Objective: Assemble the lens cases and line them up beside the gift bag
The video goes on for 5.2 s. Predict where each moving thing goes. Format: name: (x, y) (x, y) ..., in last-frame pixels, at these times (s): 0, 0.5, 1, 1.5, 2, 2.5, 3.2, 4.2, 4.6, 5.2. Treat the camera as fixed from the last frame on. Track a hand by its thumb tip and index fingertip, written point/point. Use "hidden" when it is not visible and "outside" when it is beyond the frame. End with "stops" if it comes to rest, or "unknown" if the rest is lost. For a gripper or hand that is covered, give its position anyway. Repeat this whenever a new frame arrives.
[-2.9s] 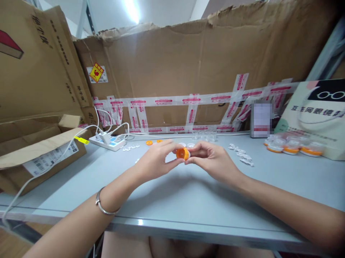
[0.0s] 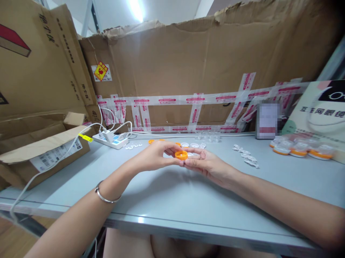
white round case base: (182, 160) (180, 172) (184, 175) stops
orange case body ring: (181, 155) (179, 168) (183, 170) (184, 172) stops
white lens holder stem: hidden hidden hidden hidden (239, 144) (188, 145) (173, 135) (179, 146) (183, 150) (185, 150)
white lens basket cover: hidden hidden hidden hidden hidden hidden (201, 148) (206, 147) (202, 145) (190, 149)
left hand: (183, 162)/(185, 158) (178, 175)/(181, 168) (184, 177)/(186, 172) (185, 179)/(188, 174) (186, 180)/(188, 174) (190, 152)/(189, 142) (173, 137)/(176, 136) (179, 146)/(181, 143) (182, 150)/(182, 149) (186, 152)/(185, 145)
right hand: (185, 161)/(181, 152) (217, 136)/(221, 137) (232, 143)/(234, 146) (237, 147)/(236, 144) (237, 140)/(237, 137) (194, 146)/(196, 146) (204, 145)/(201, 145) (208, 148)/(202, 146) (197, 149)/(195, 143) (189, 153)/(185, 148)

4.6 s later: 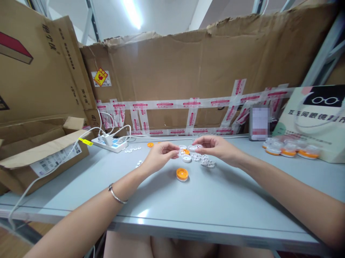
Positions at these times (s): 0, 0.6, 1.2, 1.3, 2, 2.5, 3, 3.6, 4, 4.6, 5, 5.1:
white lens basket cover: (199, 147) (187, 151) (186, 153) (187, 154) (185, 156) (187, 153) (187, 153) (185, 153) (185, 153) (185, 153) hidden hidden
white lens basket cover: hidden hidden hidden hidden hidden hidden hidden (204, 153) (201, 146) (195, 143) (190, 147) (187, 148)
right hand: (194, 151)/(192, 146) (186, 155)/(183, 150) (186, 158)/(184, 156) (186, 159)/(185, 158) (187, 159)/(181, 161) (188, 156)/(183, 156) (197, 142)/(195, 140) (204, 152)/(203, 153) (201, 146)/(200, 146) (198, 144)/(197, 138) (192, 148)/(189, 144) (190, 149)/(187, 146)

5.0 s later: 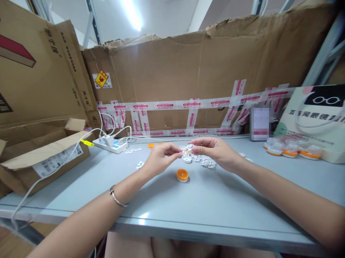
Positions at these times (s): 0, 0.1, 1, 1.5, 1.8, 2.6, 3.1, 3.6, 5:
orange case body ring: (183, 175) (183, 175) (183, 175) (183, 175) (183, 175) (183, 175) (182, 177) (183, 176) (177, 151)
white lens holder stem: (184, 153) (184, 153) (185, 155) (186, 153) (189, 152) (182, 170) (182, 171) (183, 169) (179, 146)
white lens basket cover: (190, 148) (187, 148) (186, 155) (187, 153) (189, 152) (182, 169) (182, 170) (183, 169) (179, 145)
left hand: (183, 155)/(182, 155) (183, 155)/(181, 155) (185, 157)/(182, 157) (186, 157)/(183, 157) (184, 175)/(181, 164) (186, 185)/(181, 175) (184, 185)/(182, 176) (188, 186)/(181, 176) (183, 153)/(185, 150)
right hand: (192, 149)/(189, 145) (190, 150)/(187, 147) (187, 158)/(190, 154) (186, 156)/(191, 153) (190, 155)/(190, 153) (183, 170)/(183, 173) (184, 172)/(181, 177) (184, 172)/(183, 176) (210, 130)/(212, 130)

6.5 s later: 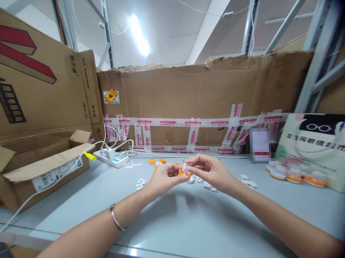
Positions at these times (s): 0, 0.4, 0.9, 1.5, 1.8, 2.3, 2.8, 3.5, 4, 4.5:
left hand: (192, 178)/(188, 173) (192, 179)/(184, 175) (192, 177)/(180, 173) (188, 175)/(180, 172) (191, 177)/(180, 175) (189, 179)/(181, 173) (192, 184)/(181, 174) (176, 162)/(173, 162) (144, 162)/(147, 163) (137, 164)/(140, 165)
right hand: (187, 169)/(190, 167) (184, 169)/(191, 170) (184, 167)/(191, 169) (184, 168)/(191, 170) (183, 169)/(191, 171) (185, 169)/(189, 167) (184, 172)/(188, 165) (246, 164)/(249, 159) (258, 163)/(262, 155) (242, 149)/(246, 146)

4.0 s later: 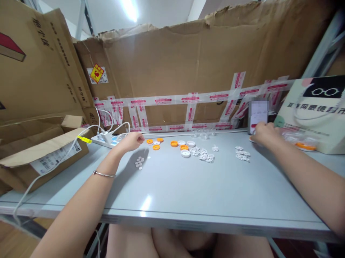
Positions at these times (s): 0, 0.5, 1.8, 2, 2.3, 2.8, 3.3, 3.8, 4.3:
flat orange lid disc: (156, 147) (156, 147) (161, 145) (187, 156) (190, 171) (188, 171) (183, 167) (181, 163) (180, 164)
white gear with spindle: hidden hidden (187, 171) (187, 171) (188, 171) (188, 171) (183, 166) (181, 163) hidden
left hand: (140, 142)/(144, 143) (134, 145)/(137, 146) (160, 147)/(161, 149) (180, 157)/(181, 160) (186, 169)/(187, 172) (125, 153)/(127, 154) (128, 159)/(128, 161) (161, 149)/(161, 151) (180, 162)/(180, 164)
right hand: (252, 135)/(257, 127) (238, 122)/(242, 118) (194, 144)/(193, 146) (195, 144)/(194, 145) (195, 143)/(194, 145) (190, 181)/(185, 169) (182, 174)/(181, 166) (179, 169)/(180, 163) (178, 169)/(179, 165)

